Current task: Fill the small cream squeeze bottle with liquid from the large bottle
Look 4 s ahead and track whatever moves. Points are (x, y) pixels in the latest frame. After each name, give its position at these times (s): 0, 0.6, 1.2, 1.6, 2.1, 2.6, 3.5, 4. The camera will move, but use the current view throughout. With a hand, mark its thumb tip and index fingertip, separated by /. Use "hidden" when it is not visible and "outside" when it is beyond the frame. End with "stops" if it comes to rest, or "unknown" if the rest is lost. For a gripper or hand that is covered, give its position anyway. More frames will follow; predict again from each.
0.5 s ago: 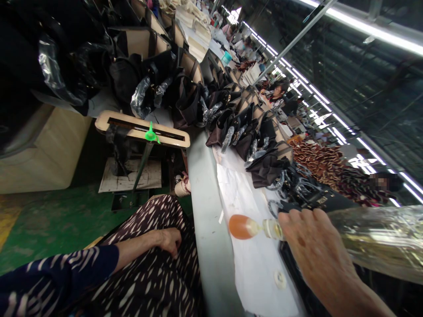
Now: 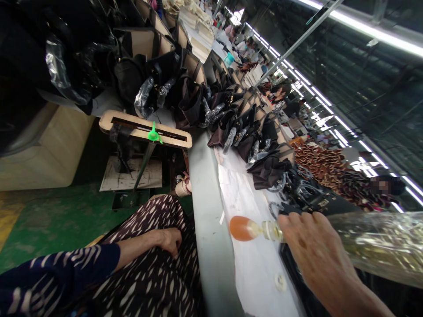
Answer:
large clear plastic bottle: (360, 242) (357, 244) (353, 245) (351, 245) (352, 245) (352, 243) (346, 236) (344, 236)

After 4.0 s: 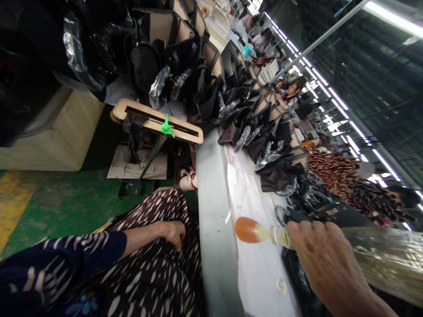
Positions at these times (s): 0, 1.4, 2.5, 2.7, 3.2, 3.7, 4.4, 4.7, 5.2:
large clear plastic bottle: (366, 254) (356, 254) (351, 254) stops
right hand: (304, 239)/(296, 236) (308, 244)/(295, 233) (308, 243)/(294, 229) (307, 245)/(295, 230) (312, 244)/(298, 235) (316, 247)/(299, 235) (314, 247)/(298, 235) stops

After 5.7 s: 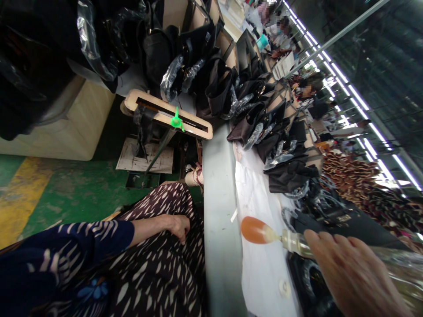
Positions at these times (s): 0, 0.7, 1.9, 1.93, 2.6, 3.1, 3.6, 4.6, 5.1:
left hand: (182, 246)/(182, 241) (182, 246)/(183, 241) (183, 246)/(182, 241) (183, 246)/(182, 241) (182, 246)/(182, 240) (182, 246)/(182, 241) (183, 246)/(182, 241) (197, 255)/(198, 249) (240, 246)/(248, 224)

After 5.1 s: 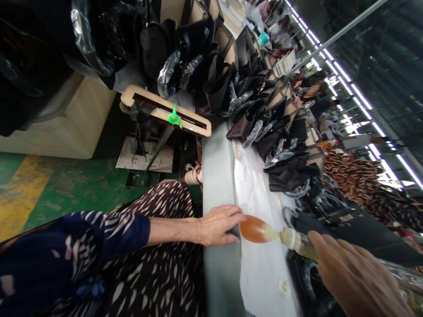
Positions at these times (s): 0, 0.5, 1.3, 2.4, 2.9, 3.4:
large clear plastic bottle: (369, 274) (368, 273) (376, 277) (371, 266) (376, 268) (321, 299)
left hand: (238, 244)/(247, 222) (248, 240)/(246, 215) (262, 253)/(266, 224) (263, 251)/(264, 230) (262, 251)/(263, 231) (262, 255)/(265, 232)
right hand: (327, 255)/(312, 238) (323, 257)/(310, 239) (324, 256)/(309, 238) (315, 253)/(298, 234) (321, 250)/(299, 236) (300, 285)/(283, 261)

